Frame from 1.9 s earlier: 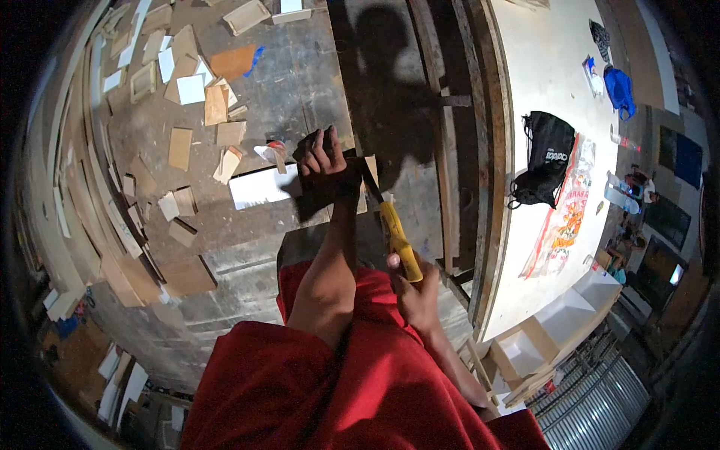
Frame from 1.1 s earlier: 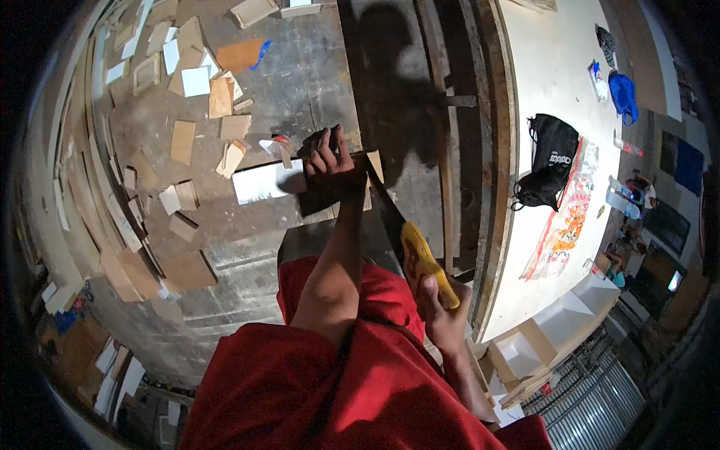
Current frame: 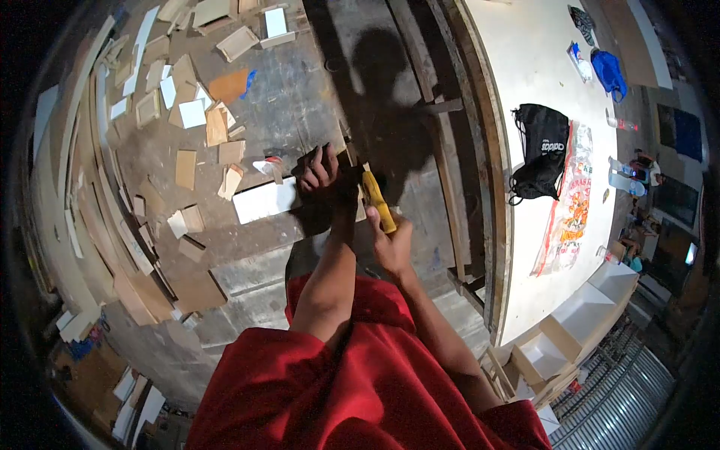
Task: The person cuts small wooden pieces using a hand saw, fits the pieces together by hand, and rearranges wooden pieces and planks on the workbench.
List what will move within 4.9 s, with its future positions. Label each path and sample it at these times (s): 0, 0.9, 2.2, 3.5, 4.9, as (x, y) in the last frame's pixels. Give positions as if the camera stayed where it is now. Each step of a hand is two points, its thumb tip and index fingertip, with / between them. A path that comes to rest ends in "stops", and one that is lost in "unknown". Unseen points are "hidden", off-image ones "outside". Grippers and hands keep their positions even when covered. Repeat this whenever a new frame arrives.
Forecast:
hand saw with yellow handle: (369, 182) (387, 174) (387, 181) (366, 182) (399, 170)
small tan plywood piece: (356, 187) (360, 182) (377, 213) (352, 201) (358, 197)
left hand: (341, 165)/(329, 146) (337, 172)/(334, 147) (379, 230)/(377, 228) (346, 205)/(334, 209) (327, 165)/(324, 170)
right hand: (369, 212)/(371, 226) (374, 189)/(381, 191) (391, 210)/(391, 207) (368, 204)/(371, 202) (402, 196)/(400, 199)

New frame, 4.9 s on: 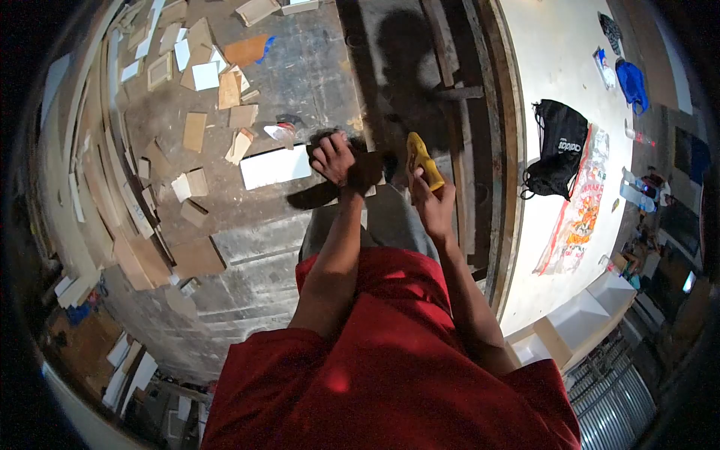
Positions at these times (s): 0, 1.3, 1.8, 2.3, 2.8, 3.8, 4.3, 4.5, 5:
hand saw with yellow handle: (415, 145) (382, 163) (378, 160) (374, 154) (377, 163) (396, 168) (403, 176) (421, 169) (388, 170)
left hand: (340, 135)/(337, 139) (351, 145)/(341, 139) (356, 148)/(342, 143) (357, 151)/(346, 144) (358, 147)/(347, 139) (355, 153)/(347, 143) (356, 155)/(351, 146) (351, 158)/(345, 145) (351, 154)/(346, 140)
right hand: (415, 171)/(413, 175) (389, 204)/(389, 193) (385, 193)/(386, 194) (384, 187)/(385, 190) (391, 197)/(396, 196) (413, 197)/(414, 196) (419, 209)/(420, 207) (426, 215)/(431, 208) (402, 201)/(403, 211)

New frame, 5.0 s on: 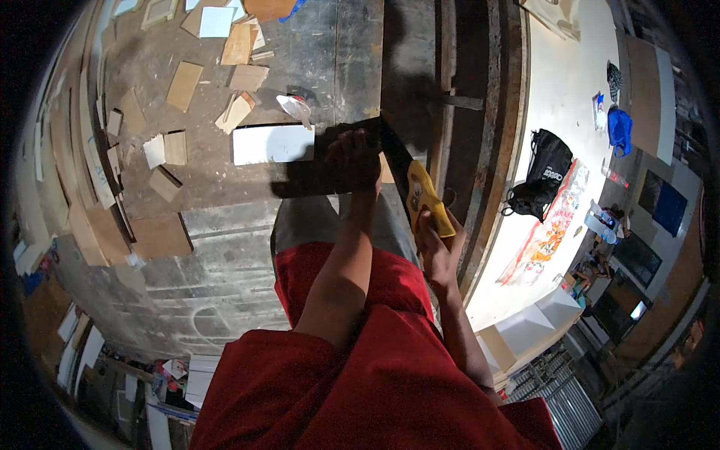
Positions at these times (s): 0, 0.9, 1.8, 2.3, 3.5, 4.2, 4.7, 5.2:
hand saw with yellow handle: (417, 175) (429, 156) (407, 154) (412, 159) (404, 174) (408, 154) (400, 146) (405, 140)
left hand: (365, 146)/(364, 130) (366, 150)/(363, 132) (374, 159)/(372, 138) (358, 170)/(345, 170) (360, 178)/(356, 147) (367, 173)/(351, 170) (371, 174)/(361, 169) (369, 149)/(364, 128)
right hand: (428, 211)/(425, 220) (436, 198)/(430, 200) (392, 171)/(394, 168) (394, 172)/(397, 173) (393, 188)/(393, 190) (395, 173)/(396, 166) (389, 165)/(391, 159) (402, 150)/(396, 156)

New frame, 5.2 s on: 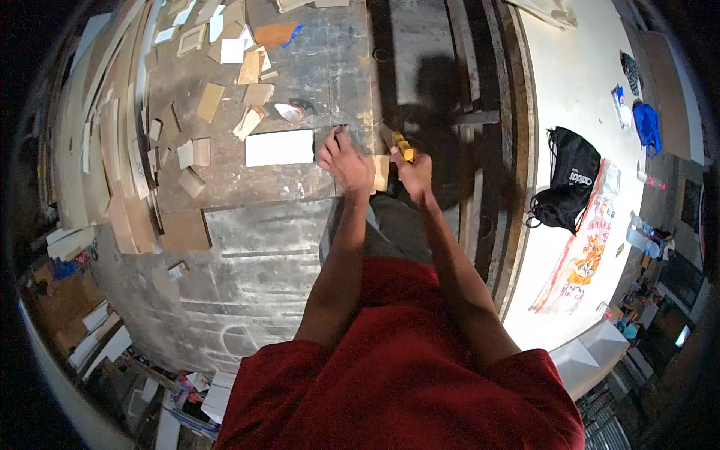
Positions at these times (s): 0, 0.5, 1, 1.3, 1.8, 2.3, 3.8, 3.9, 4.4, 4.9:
hand saw with yellow handle: (397, 139) (404, 155) (396, 158) (397, 158) (414, 149) (396, 154) (383, 156) (386, 157) (385, 159) (377, 155)
left hand: (358, 147)/(350, 126) (355, 142)/(349, 126) (357, 143)/(350, 126) (358, 147)/(351, 127) (354, 139)/(347, 125) (363, 132)/(341, 124) (364, 144)/(347, 133) (365, 141)/(348, 130) (363, 136)/(348, 126) (359, 144)/(347, 135)
right hand: (394, 148)/(392, 156) (396, 168)/(398, 172) (390, 178)/(389, 174) (391, 177)/(392, 177) (426, 178)/(417, 179) (395, 190)/(400, 185) (387, 200)/(395, 190) (388, 194)/(394, 183) (380, 193)/(381, 200) (377, 188)/(381, 207)

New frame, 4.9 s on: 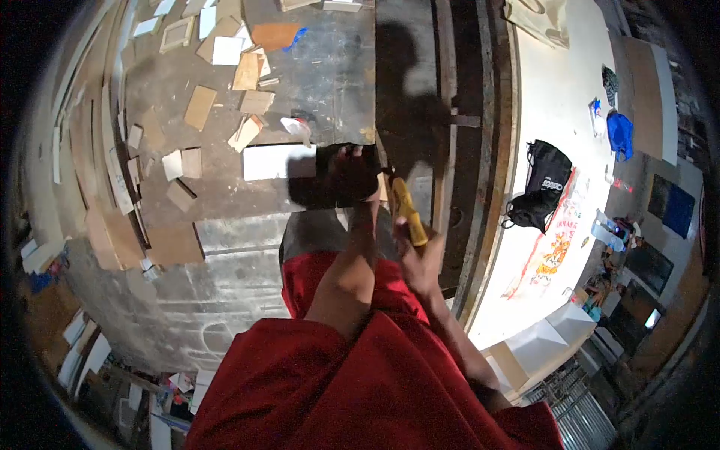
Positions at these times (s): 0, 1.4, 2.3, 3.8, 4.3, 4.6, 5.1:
hand saw with yellow handle: (399, 189) (401, 178) (392, 172) (393, 176) (397, 157) stops
small tan plywood piece: (379, 188) (373, 185) (372, 183) (372, 185) (371, 167) stops
left hand: (364, 162)/(354, 153) (361, 157)/(357, 147) (361, 155)/(354, 146) (362, 157)/(353, 151) (357, 128)/(349, 120) (358, 148)/(355, 133) (357, 150)/(356, 142)
right hand: (403, 223)/(401, 235) (408, 209)/(407, 216) (399, 204)/(397, 216) (396, 206)/(396, 220) (402, 183)/(401, 204) (402, 183)/(399, 196) (400, 189)/(396, 206)

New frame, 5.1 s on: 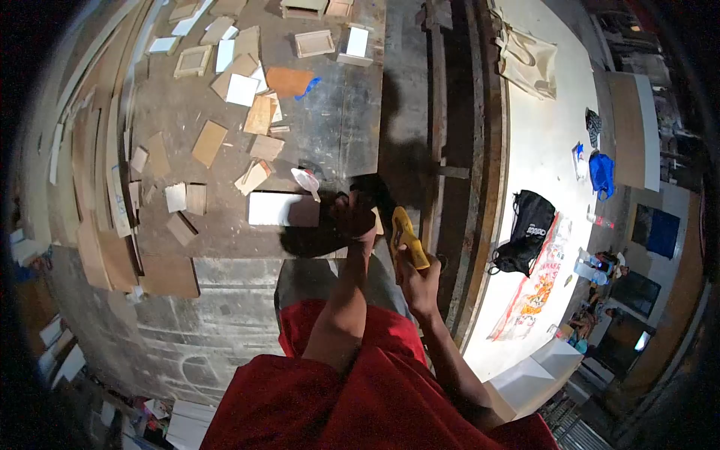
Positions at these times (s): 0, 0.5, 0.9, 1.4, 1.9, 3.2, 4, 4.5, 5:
hand saw with yellow handle: (401, 219) (404, 218) (404, 222) (400, 231) (395, 239) (401, 264) (408, 270) (402, 254) (416, 275)
left hand: (358, 203)/(358, 195) (350, 210)/(354, 200) (366, 225)/(369, 204) (370, 244)/(371, 217) (370, 245)/(371, 221) (373, 243)/(371, 227) (369, 238)/(371, 224) (372, 241)/(371, 229) (365, 240)/(364, 239)
right hand: (404, 245)/(398, 260) (408, 252)/(404, 251) (405, 253)/(402, 257) (400, 261)/(399, 269) (395, 263)/(393, 266) (400, 293)/(399, 293) (408, 301)/(404, 304) (410, 299)/(405, 296) (413, 311)/(408, 311)

